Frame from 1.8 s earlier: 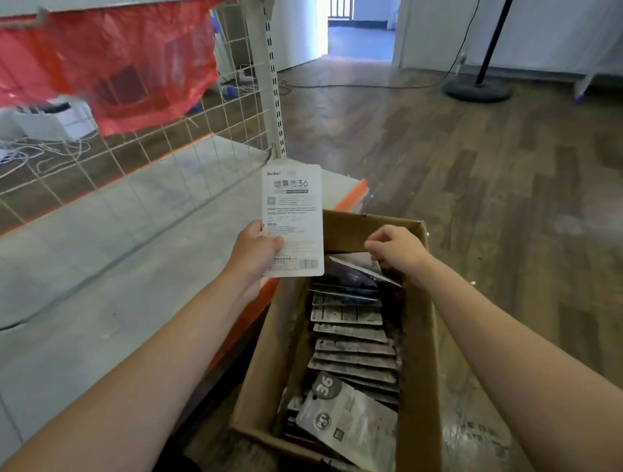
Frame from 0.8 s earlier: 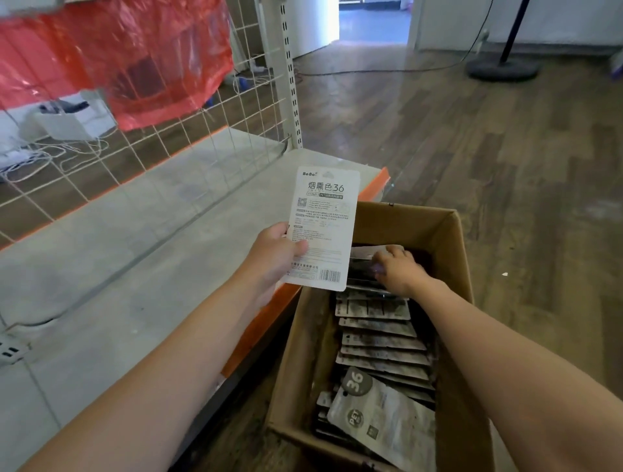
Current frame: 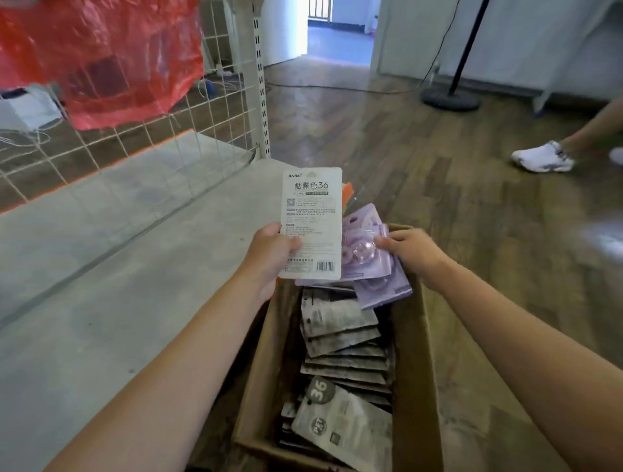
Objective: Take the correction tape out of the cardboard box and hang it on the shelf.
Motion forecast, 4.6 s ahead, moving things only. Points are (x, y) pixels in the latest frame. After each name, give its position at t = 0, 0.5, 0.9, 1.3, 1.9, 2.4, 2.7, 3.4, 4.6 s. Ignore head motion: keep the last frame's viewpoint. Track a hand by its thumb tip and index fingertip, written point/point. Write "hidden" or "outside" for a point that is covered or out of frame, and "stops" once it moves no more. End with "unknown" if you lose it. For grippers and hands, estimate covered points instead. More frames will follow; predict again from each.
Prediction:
olive-brown correction tape pack: (311, 223) (322, 226) (321, 222) (317, 219) (309, 214) (292, 246) (264, 263) hidden hidden
purple correction tape pack: (358, 248) (383, 277) (383, 234) (362, 240) (388, 220) (333, 271) (318, 287) hidden hidden
second purple correction tape pack: (384, 286) (342, 325) (322, 349) (322, 349) (322, 349) (322, 349) (322, 349) (322, 349) hidden
left hand: (296, 243)/(305, 229) (307, 244)/(315, 229) (307, 239)/(307, 224) (345, 211)/(368, 218) (307, 209)/(316, 214) (314, 266)/(309, 262) (292, 285)/(286, 280) unknown
right hand: (372, 241)/(372, 254) (365, 237)/(386, 259) (392, 195)/(374, 205) (369, 203)/(353, 209) (397, 187)/(379, 199) (340, 246)/(327, 249) (317, 267)/(313, 274) unknown

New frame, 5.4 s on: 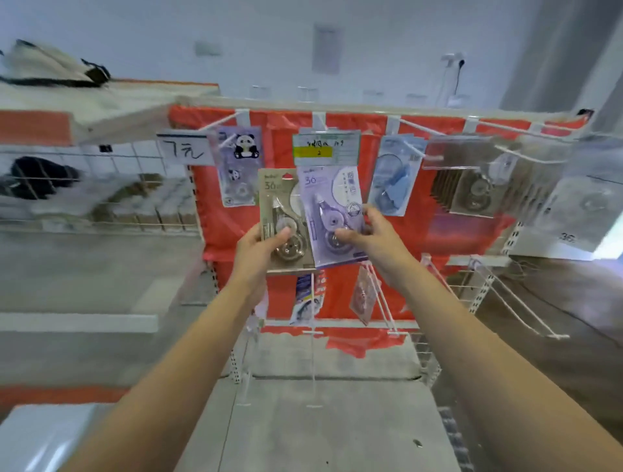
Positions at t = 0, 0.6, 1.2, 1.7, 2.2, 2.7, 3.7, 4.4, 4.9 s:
olive-brown correction tape pack: (284, 220) (270, 217) (259, 214) (288, 231) (438, 219) (505, 214) (474, 183) (483, 186) (483, 186)
purple correction tape pack: (334, 216) (327, 208) (317, 183) (322, 178) stops
left hand: (291, 232)/(290, 222) (269, 228)/(269, 221) (254, 223)/(254, 216) (286, 239)/(284, 231) (445, 230)/(441, 222) (514, 215)/(512, 227) (472, 254)/(464, 240) (408, 287)/(405, 274) (347, 419)/(354, 403)
right hand: (333, 236)/(341, 214) (324, 230)/(334, 208) (312, 194)/(328, 197) (324, 213)/(341, 211) (482, 201)/(445, 222) (511, 246)/(514, 233) (488, 198)/(497, 193) (449, 286)/(452, 267) (383, 436)/(396, 424)

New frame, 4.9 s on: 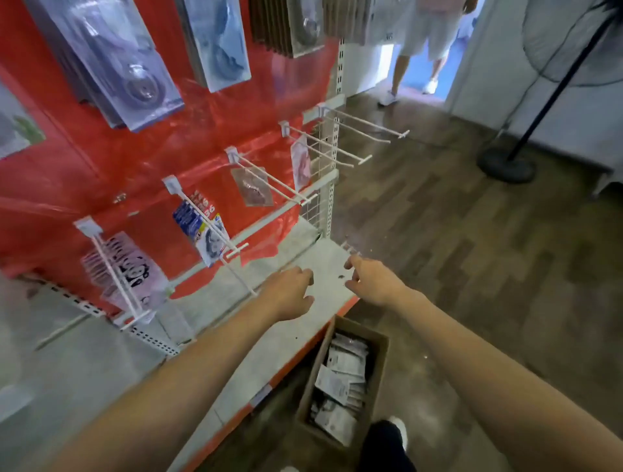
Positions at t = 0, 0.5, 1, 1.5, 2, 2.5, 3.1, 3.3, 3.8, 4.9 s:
second purple correction tape pack: (332, 384) (332, 384) (332, 384) (334, 386) (344, 383) (333, 345) (324, 345) (325, 346) (323, 345) (323, 355)
blue correction tape pack: (347, 362) (347, 362) (347, 362) (347, 362) (347, 362) (347, 362) (344, 360) (343, 368) (355, 348) (337, 337)
left hand: (314, 291)/(310, 277) (319, 384)/(315, 380) (333, 374)/(332, 365) (335, 367)/(336, 359) (339, 367)/(340, 359) (333, 346)/(330, 339) (322, 344)/(322, 338) stops
right hand: (345, 280)/(346, 266) (333, 392)/(334, 381) (347, 380)/(349, 370) (342, 379)/(342, 366) (344, 383)/(346, 374) (339, 356)/(336, 351) (349, 365)/(352, 352) (344, 374)/(350, 355) (358, 349)/(359, 343) (339, 335)/(336, 329)

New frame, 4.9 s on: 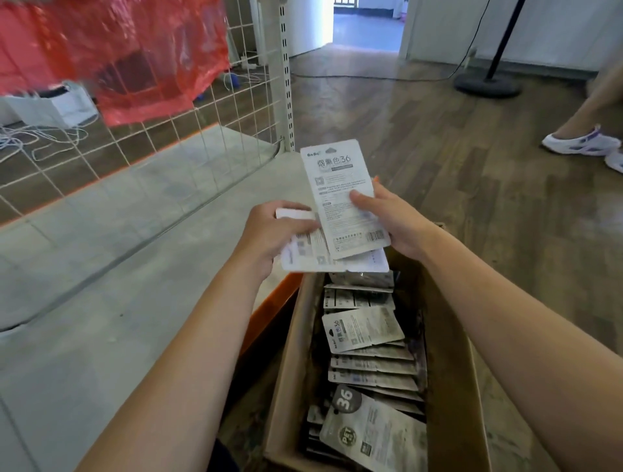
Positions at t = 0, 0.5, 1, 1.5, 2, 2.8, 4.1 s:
second purple correction tape pack: (316, 248) (302, 188) (299, 191) (305, 193) (312, 196) (346, 195) outside
blue correction tape pack: (345, 199) (342, 186) (367, 188) (338, 198) (261, 196) (271, 194) outside
left hand: (319, 228)/(313, 213) (315, 209)/(316, 192) (283, 215)/(286, 197) (308, 203)/(305, 203) (299, 204)/(298, 194) (290, 196)/(279, 189) outside
right hand: (346, 193)/(337, 186) (345, 186)/(339, 176) (370, 191)/(363, 180) (338, 195)/(346, 189) (326, 196)/(327, 185) (333, 199)/(343, 187) outside

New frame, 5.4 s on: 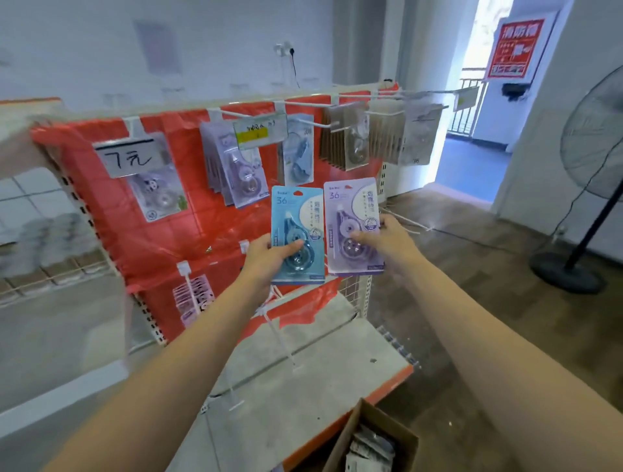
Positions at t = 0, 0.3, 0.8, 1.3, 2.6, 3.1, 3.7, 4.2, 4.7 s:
second purple correction tape pack: (353, 226) (359, 207) (371, 191) (280, 196) (273, 182) (252, 168) (243, 164) stops
blue correction tape pack: (298, 235) (305, 214) (323, 200) (213, 233) (211, 208) (200, 212) (197, 233) (276, 237) (381, 251)
left hand: (303, 244)/(300, 238) (306, 218)/(304, 213) (325, 202)/(320, 198) (235, 233)/(227, 229) (231, 209)/(226, 202) (220, 213)/(211, 209) (202, 234)/(198, 230) (276, 238)/(274, 233) (397, 247)/(396, 245)
right hand: (347, 238)/(357, 226) (352, 213)/(362, 202) (363, 193)/(372, 188) (283, 213)/(285, 193) (275, 191)/(276, 177) (252, 175)/(266, 174) (240, 183)/(258, 176) (294, 220)/(284, 239) (395, 261)/(391, 250)

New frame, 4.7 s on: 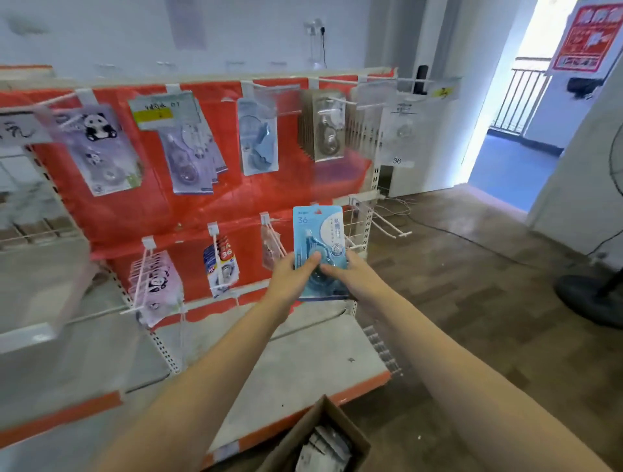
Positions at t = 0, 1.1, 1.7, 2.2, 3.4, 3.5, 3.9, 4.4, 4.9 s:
blue correction tape pack: (320, 252) (398, 273) (389, 260) (389, 258) (347, 223) (347, 223) (347, 223) hidden hidden
left hand: (318, 250)/(320, 249) (380, 299)/(374, 296) (363, 287)/(358, 284) (393, 259)/(386, 258) (354, 269)/(345, 263) (356, 284)/(348, 274) (349, 344)/(346, 335) (322, 413)/(319, 406) (320, 433)/(320, 426)
right hand: (315, 265)/(315, 252) (398, 278)/(403, 274) (392, 267)/(396, 263) (394, 268)/(397, 262) (384, 303)/(387, 293) (382, 312)/(386, 304) (360, 359)/(370, 347) (332, 418)/(338, 406) (336, 446)/(339, 436)

